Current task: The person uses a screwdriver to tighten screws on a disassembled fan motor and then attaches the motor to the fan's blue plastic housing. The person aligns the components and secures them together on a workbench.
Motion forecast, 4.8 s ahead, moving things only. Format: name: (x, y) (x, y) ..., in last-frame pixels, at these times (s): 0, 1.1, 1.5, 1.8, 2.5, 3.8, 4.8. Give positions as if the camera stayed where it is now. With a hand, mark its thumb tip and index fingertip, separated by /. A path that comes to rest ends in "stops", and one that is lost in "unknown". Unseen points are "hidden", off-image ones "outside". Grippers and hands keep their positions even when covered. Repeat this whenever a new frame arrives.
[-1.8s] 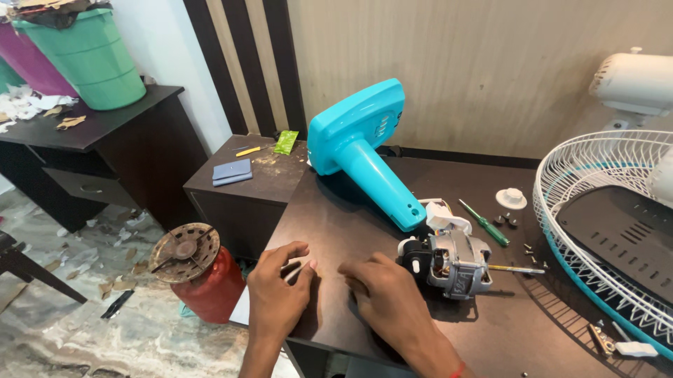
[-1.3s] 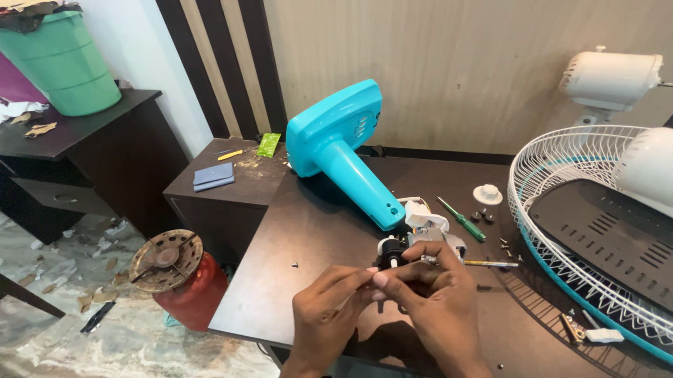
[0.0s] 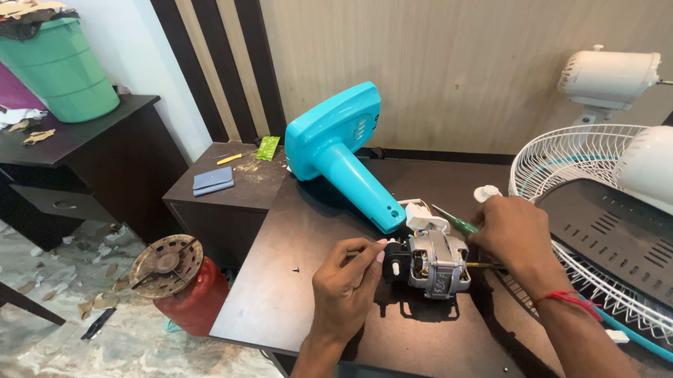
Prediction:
green-handled screwdriver: (461, 225) (447, 261) (460, 291) (449, 295) (452, 295) (449, 324) (450, 326)
small silver screw: (383, 242) (394, 242) (398, 242) (399, 250) (395, 251) (408, 267) (411, 267)
left hand: (382, 257)/(384, 239) (392, 252)/(402, 240) (394, 249)/(395, 247) (390, 256)/(393, 252) (391, 255)/(396, 251) (402, 263)/(405, 258) (404, 267)/(408, 261)
right hand: (473, 237)/(476, 226) (456, 270)/(468, 267) (483, 296)/(496, 292) (463, 293)/(489, 305) (464, 295)/(488, 308) (430, 305)/(439, 311) (428, 305)/(439, 313)

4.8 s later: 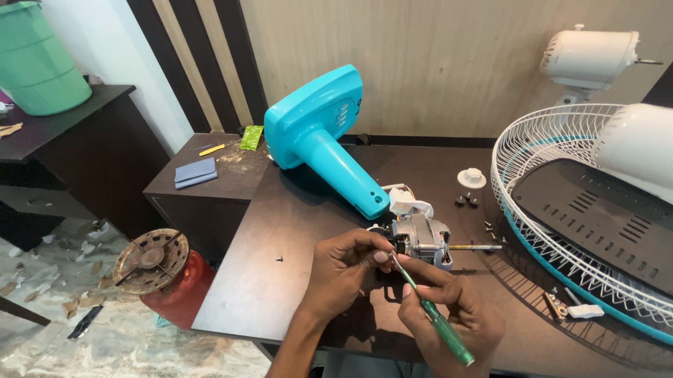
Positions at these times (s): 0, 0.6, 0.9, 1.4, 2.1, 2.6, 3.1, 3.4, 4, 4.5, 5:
green-handled screwdriver: (430, 309) (440, 298) (445, 297) (446, 296) (444, 295) (431, 305) (424, 291) (421, 283) (425, 277) (432, 269) (438, 272)
left hand: (385, 252)/(389, 246) (390, 260)/(386, 237) (391, 261)/(382, 234) (389, 258)/(390, 233) (379, 247)/(360, 233) (384, 249)/(367, 230) (387, 247)/(371, 216) (384, 265)/(384, 227) (379, 262)/(383, 229) stops
right hand: (408, 290)/(419, 296) (416, 289)/(427, 289) (418, 284)/(427, 287) (410, 272)/(414, 273) (413, 270)/(411, 265) (397, 272)/(394, 251) (392, 265)/(400, 251) (396, 263)/(401, 246) (399, 264)/(407, 251) (400, 254)/(407, 240) (402, 258)/(408, 243)

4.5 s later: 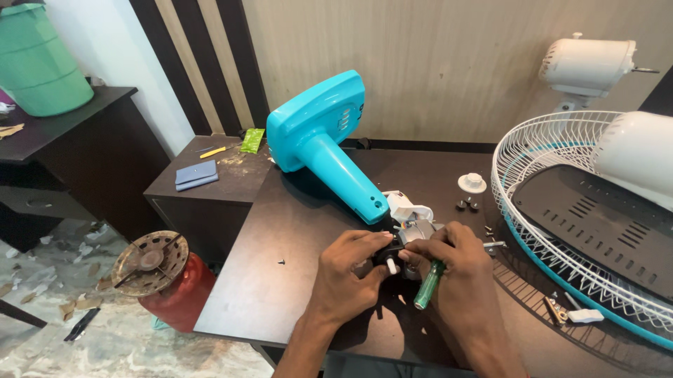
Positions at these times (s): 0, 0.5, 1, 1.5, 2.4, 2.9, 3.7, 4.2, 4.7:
green-handled screwdriver: (435, 273) (442, 276) (492, 298) (430, 299) (428, 300) (431, 296) (432, 292) stops
right hand: (404, 258)/(411, 244) (406, 262)/(412, 247) (487, 263)/(490, 285) (419, 291)/(427, 289) (416, 297)/(425, 293) (418, 286)/(428, 286) (426, 286)/(428, 297) (424, 292)/(440, 293) (427, 289)/(439, 296)

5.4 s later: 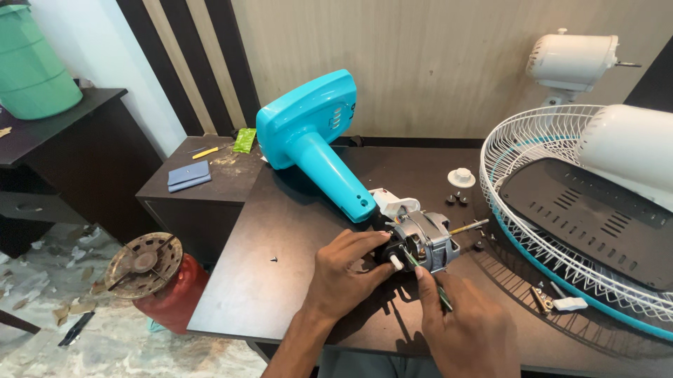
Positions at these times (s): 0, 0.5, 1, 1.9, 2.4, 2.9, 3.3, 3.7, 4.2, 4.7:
green-handled screwdriver: (429, 277) (435, 279) (435, 276) (422, 267) (432, 279) (410, 256) (433, 278) (415, 260) (438, 275) (422, 263)
right hand: (418, 273)/(432, 281) (427, 280)/(433, 270) (421, 273)/(431, 267) (417, 270)/(425, 265) (413, 263)/(421, 256) (417, 275)/(420, 259) (418, 267)/(422, 262) (422, 279)/(425, 273) (424, 264)/(429, 261) (437, 290)/(435, 269)

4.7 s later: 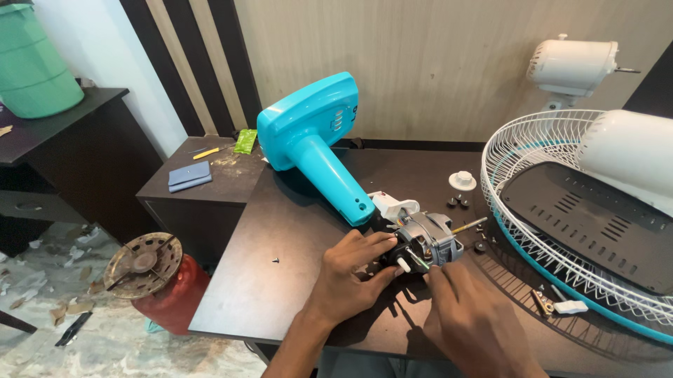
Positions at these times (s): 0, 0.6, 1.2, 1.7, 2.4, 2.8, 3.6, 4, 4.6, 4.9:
green-handled screwdriver: (423, 265) (420, 262) (436, 274) (460, 285) (496, 270) (513, 262) (509, 304) (495, 274) (459, 319) (454, 373)
left hand: (397, 273)/(394, 240) (398, 274)/(396, 240) (397, 273)/(396, 241) (385, 271)/(384, 235) (273, 262)/(271, 240) (282, 268)/(287, 249) (316, 282)/(316, 274) (330, 280)/(330, 271) (323, 276)/(331, 270) (320, 277)/(330, 269)
right hand: (438, 292)/(436, 271) (432, 287)/(429, 273) (430, 275)/(428, 267) (447, 276)/(450, 264) (447, 264)/(442, 265) (531, 256)/(496, 268) (484, 313)/(485, 296) (486, 318)/(491, 272) (462, 366)/(445, 330) (468, 375)/(455, 346)

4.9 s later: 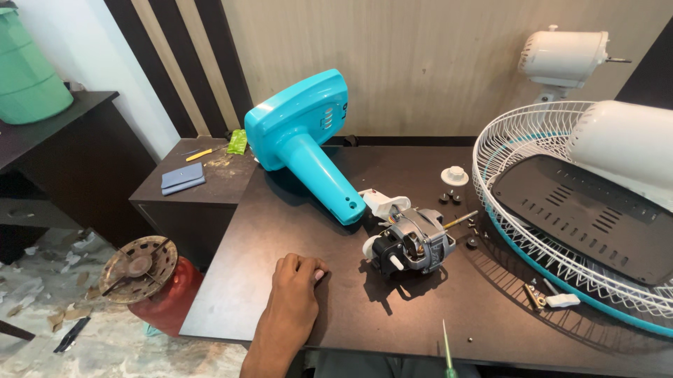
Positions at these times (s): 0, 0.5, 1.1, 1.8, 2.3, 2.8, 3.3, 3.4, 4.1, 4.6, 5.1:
green-handled screwdriver: (450, 370) (510, 370) (585, 335) (572, 335) (565, 321) (506, 310) (418, 313) (414, 315) (422, 283) (388, 276) (387, 282)
tiny round metal piece: (470, 339) (491, 335) (496, 314) (496, 314) hidden hidden hidden hidden hidden hidden hidden
left hand: (314, 277)/(324, 269) (319, 275)/(326, 270) (317, 275)/(325, 271) (319, 274)/(326, 268) (347, 280)/(356, 281) (386, 296)/(388, 289) (403, 315)/(393, 310) (398, 322)/(392, 316) (370, 278)/(360, 254) (382, 287)/(369, 234) (372, 289)/(351, 232)
right hand: (464, 371)/(452, 343) (513, 358)/(507, 347) (609, 334)/(594, 330) (600, 334)/(594, 332) (586, 331)/(581, 323) (509, 341)/(518, 336) (432, 347)/(430, 334) (431, 344)/(422, 343) (419, 308)/(432, 305) (402, 291)/(405, 289) (406, 286)/(407, 289)

